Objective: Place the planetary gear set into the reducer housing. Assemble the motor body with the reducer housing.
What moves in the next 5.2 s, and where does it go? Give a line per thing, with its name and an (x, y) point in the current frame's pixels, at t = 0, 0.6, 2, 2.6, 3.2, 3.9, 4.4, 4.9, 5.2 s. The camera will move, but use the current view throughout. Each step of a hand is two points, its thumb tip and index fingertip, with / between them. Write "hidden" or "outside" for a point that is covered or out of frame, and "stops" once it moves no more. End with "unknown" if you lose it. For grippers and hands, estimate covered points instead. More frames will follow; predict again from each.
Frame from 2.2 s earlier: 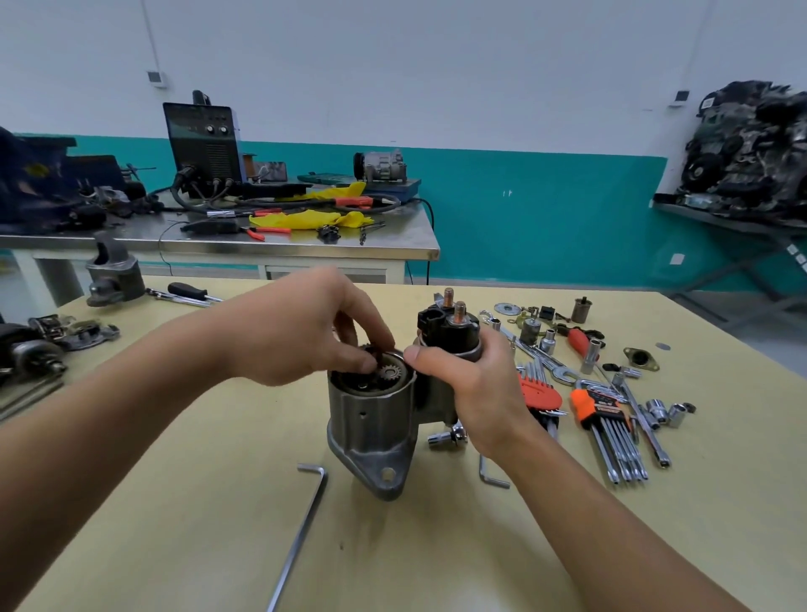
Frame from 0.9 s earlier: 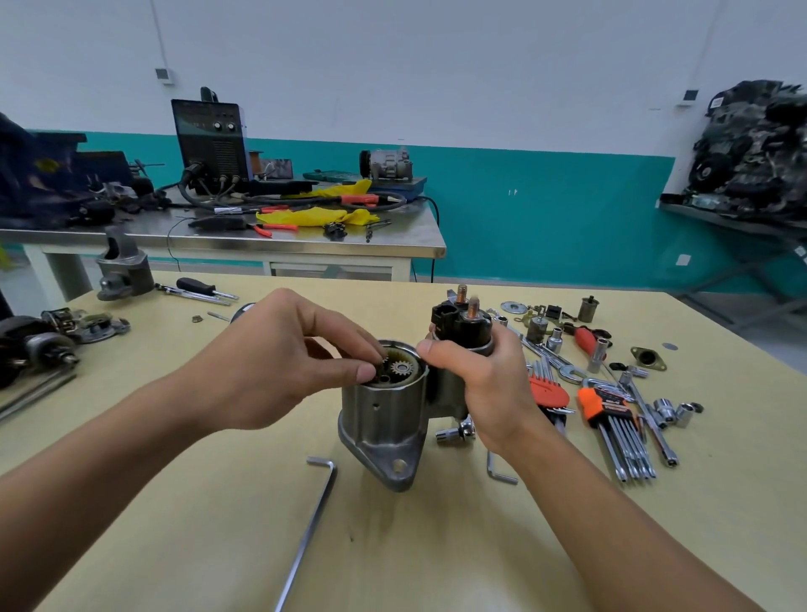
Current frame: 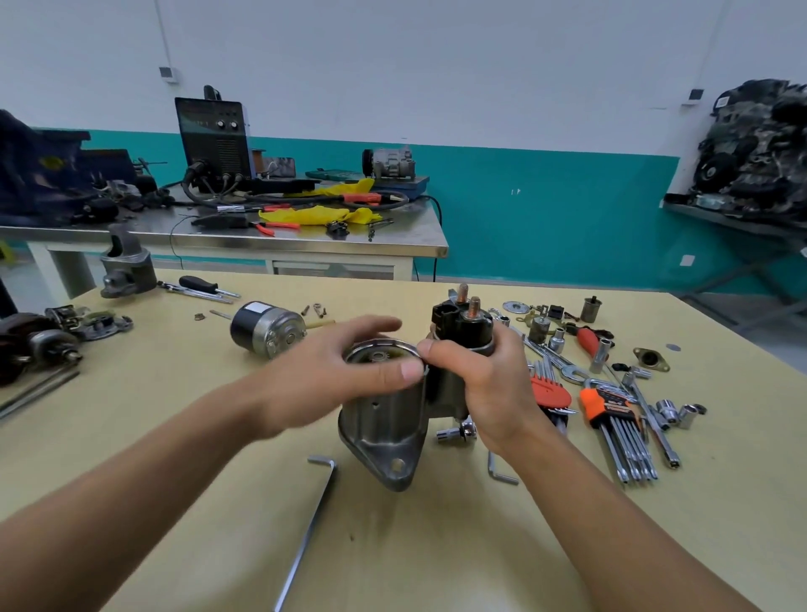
black motor body with yellow cable: (266, 328) (266, 328) (268, 341) (266, 333) (272, 378) (272, 377) (273, 372) (209, 314) (254, 235)
left hand: (427, 380)/(414, 322) (418, 419)/(392, 363) (257, 351)/(317, 352) (258, 362)/(312, 335) (260, 400)/(282, 407) (283, 412)/(288, 350) (291, 393)/(251, 338) (192, 292)/(166, 265) (274, 195)/(248, 154)
right hand: (418, 346)/(425, 341) (420, 350)/(424, 345) (427, 348)/(432, 352) (428, 347)/(434, 350) (424, 347)/(431, 351) (411, 352)/(428, 332) (413, 348)/(414, 341) (412, 347)/(417, 344) (414, 339)/(416, 326)

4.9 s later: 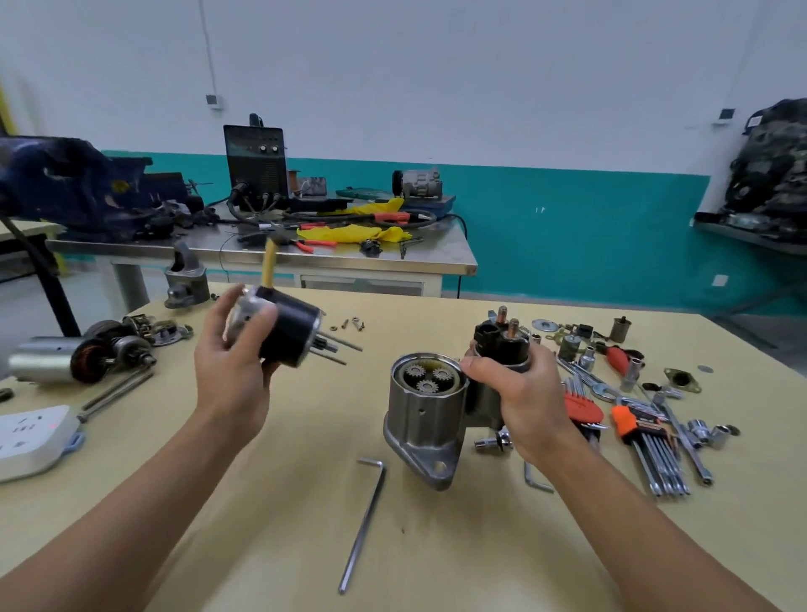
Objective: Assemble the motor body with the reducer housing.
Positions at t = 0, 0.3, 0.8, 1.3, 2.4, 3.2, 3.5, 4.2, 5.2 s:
grey reducer housing with solenoid: (436, 416) (437, 411) (451, 414) (454, 412) (459, 410) (450, 410) (450, 406) (446, 401) (411, 380)
black motor body with yellow cable: (277, 326) (338, 262) (443, 283) (449, 292) (436, 326) (436, 327) (447, 327) (433, 294) (329, 320)
left hand: (268, 307)/(245, 283) (358, 231)/(334, 196) (494, 271)/(474, 223) (488, 285)/(480, 236) (467, 350)/(441, 246) (470, 352)/(450, 296) (479, 300)/(471, 264) (467, 332)/(430, 243) (359, 338)/(330, 289)
right hand: (460, 360)/(464, 358) (462, 353)/(464, 342) (464, 351)/(463, 351) (466, 353)/(465, 344) (541, 306)/(506, 298) (530, 295)/(493, 323) (535, 319)/(547, 325) (523, 313)/(476, 341) (452, 307)/(449, 347)

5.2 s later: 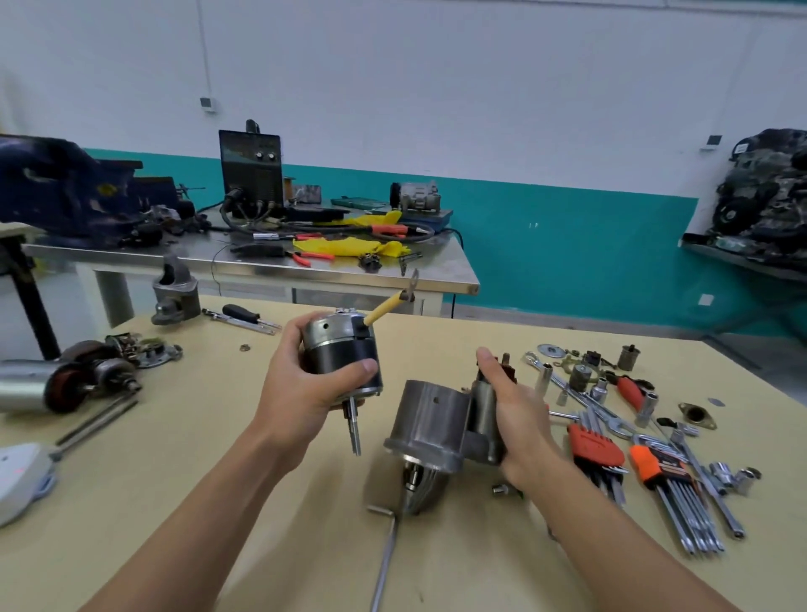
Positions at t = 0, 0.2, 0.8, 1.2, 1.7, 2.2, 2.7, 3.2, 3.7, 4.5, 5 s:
black motor body with yellow cable: (340, 356) (349, 364) (347, 383) (330, 395) (341, 390) (304, 379) (280, 374) (287, 367) (419, 307) (449, 302) (444, 313)
long steel through bolt: hidden hidden hidden hidden hidden (430, 317) (394, 385) (389, 440) stops
long steel through bolt: hidden hidden (357, 453) (347, 416) (347, 305) (368, 321) (344, 411) (378, 400) stops
left hand: (374, 378)/(342, 320) (384, 384)/(352, 325) (380, 419)/(348, 355) (366, 423)/(330, 358) (372, 424)/(343, 359) (340, 408)/(302, 351) (309, 378)/(276, 344) (301, 338)/(287, 332) (423, 260)/(405, 275) (441, 223)/(450, 267) (439, 244)/(455, 278)
right hand: (472, 343)/(463, 380) (470, 371)/(479, 391) (410, 298)/(408, 294) (339, 381)/(332, 365) (317, 269)/(336, 290) (361, 279)/(370, 294) (338, 425)/(333, 423) (300, 359)/(341, 328) (389, 332)/(414, 289) (415, 333)/(429, 285) (403, 338)/(422, 300)

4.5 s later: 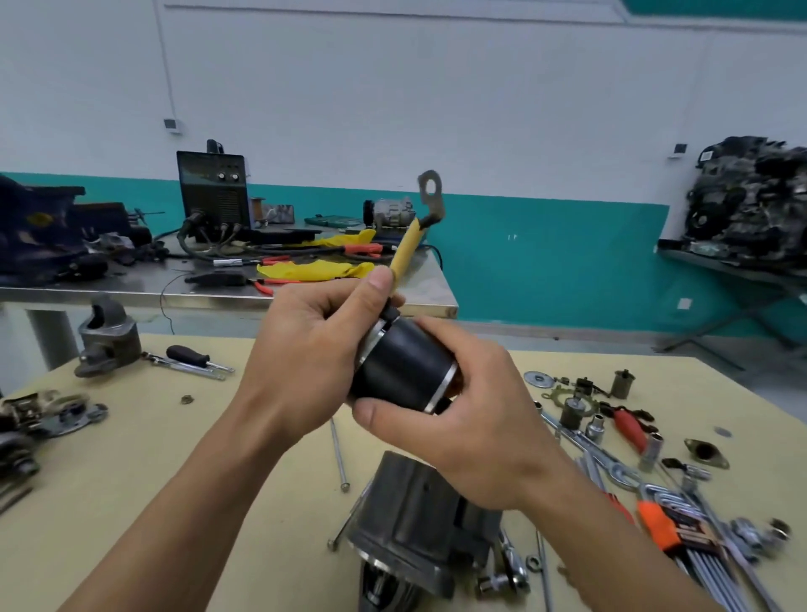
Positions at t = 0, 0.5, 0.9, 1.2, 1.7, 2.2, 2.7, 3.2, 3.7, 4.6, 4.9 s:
grey reducer housing with solenoid: (416, 526) (416, 526) (416, 526) (416, 526) (417, 524) (448, 596) outside outside outside outside outside
black motor body with yellow cable: (403, 363) (398, 378) (401, 323) (411, 325) (384, 353) (378, 371) (398, 420) (410, 436) (425, 455) (431, 465) (422, 458)
small planetary gear set: hidden hidden hidden hidden hidden (434, 491) (414, 505) hidden hidden hidden hidden
left hand: (387, 262)/(406, 313) (387, 288)/(413, 327) (363, 235)/(399, 238) (451, 337)/(407, 277) (425, 344)/(377, 307) (444, 383)/(385, 308) (462, 447)/(406, 345) (456, 454)/(419, 361) (468, 485)/(437, 377) (436, 432)/(432, 365) (477, 505)/(425, 361)
right hand: (358, 411)/(378, 340) (341, 422)/(372, 359) (367, 336)/(392, 291) (464, 296)/(399, 299) (443, 452)/(474, 425) (478, 401)/(496, 401) (553, 379)/(470, 405) (544, 374)/(501, 454) (546, 384)/(477, 396) (556, 389)/(475, 410) (557, 391)/(480, 422)

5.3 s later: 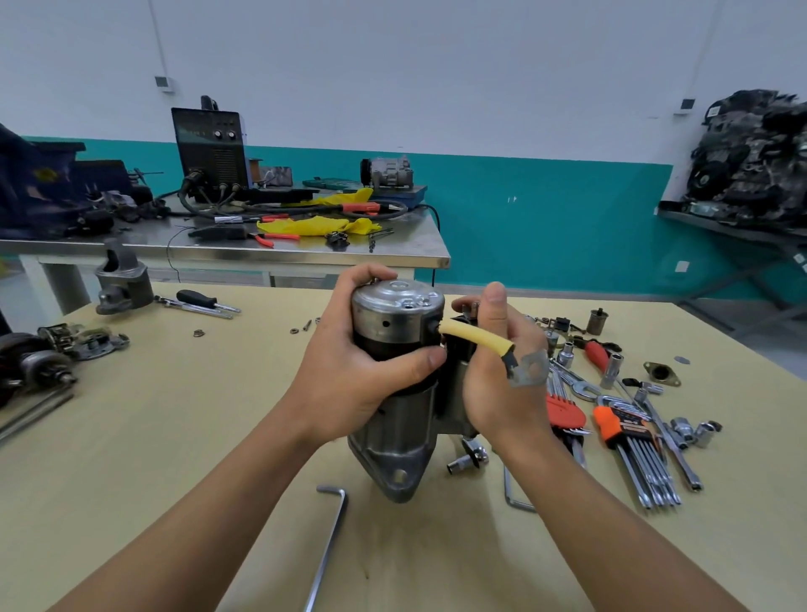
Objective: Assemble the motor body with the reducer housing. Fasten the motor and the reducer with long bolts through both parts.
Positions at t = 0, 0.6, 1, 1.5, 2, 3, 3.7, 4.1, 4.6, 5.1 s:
grey reducer housing with solenoid: (401, 433) (404, 417) (406, 409) (403, 413) (398, 422) (401, 423) (401, 426) (401, 423) (402, 426) (401, 433)
black motor body with yellow cable: (397, 334) (410, 328) (418, 324) (407, 327) (397, 333) (401, 334) (399, 338) (400, 337) (406, 328) (404, 335)
long steel through bolt: (338, 419) (338, 419) (338, 419) (337, 430) (324, 266) (377, 189) (428, 207) (422, 244) (423, 278) (416, 282)
left hand: (437, 359)/(399, 279) (393, 377)/(401, 299) (385, 346)/(404, 327) (345, 388)/(340, 387) (326, 259)/(302, 186) (385, 187)/(392, 218) (441, 215)/(434, 262) (448, 273)/(426, 190) (438, 358)/(432, 245) (440, 356)/(428, 243)
right hand: (503, 290)/(451, 321) (492, 279)/(447, 310) (491, 278)/(460, 320) (481, 281)/(474, 344) (476, 283)/(448, 335) (479, 282)/(456, 330) (476, 283)/(447, 323) (479, 283)/(451, 323) (484, 282)/(453, 331) (479, 284)/(446, 327)

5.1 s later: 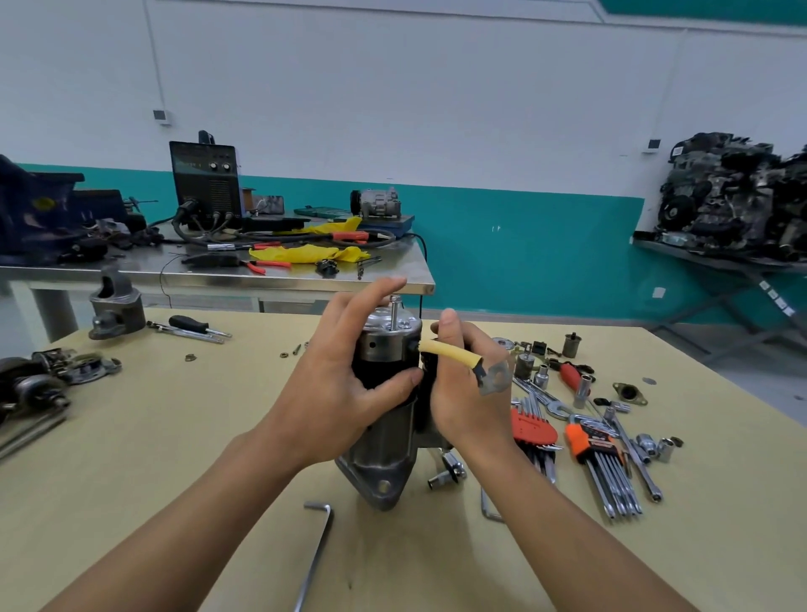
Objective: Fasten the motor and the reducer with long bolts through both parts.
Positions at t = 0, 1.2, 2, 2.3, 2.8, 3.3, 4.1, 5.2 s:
black motor body with yellow cable: (386, 357) (387, 359) (390, 363) (387, 363) (387, 363) (391, 363) (388, 362) (406, 366)
long steel through bolt: (395, 310) hidden (408, 312) (392, 316) (395, 317) (394, 316) (393, 315) (437, 327)
left hand: (418, 376)/(406, 277) (409, 299)/(398, 278) (405, 289)/(425, 289) (398, 278)/(396, 290) (394, 286)/(413, 301) (416, 293)/(416, 299) (391, 284)/(420, 296) (314, 396)/(342, 402)
right hand: (452, 312)/(425, 350) (455, 313)/(433, 356) (459, 313)/(432, 357) (457, 314)/(425, 350) (459, 313)/(423, 341) (459, 313)/(429, 351) (456, 315)/(425, 347) (475, 325)/(440, 338)

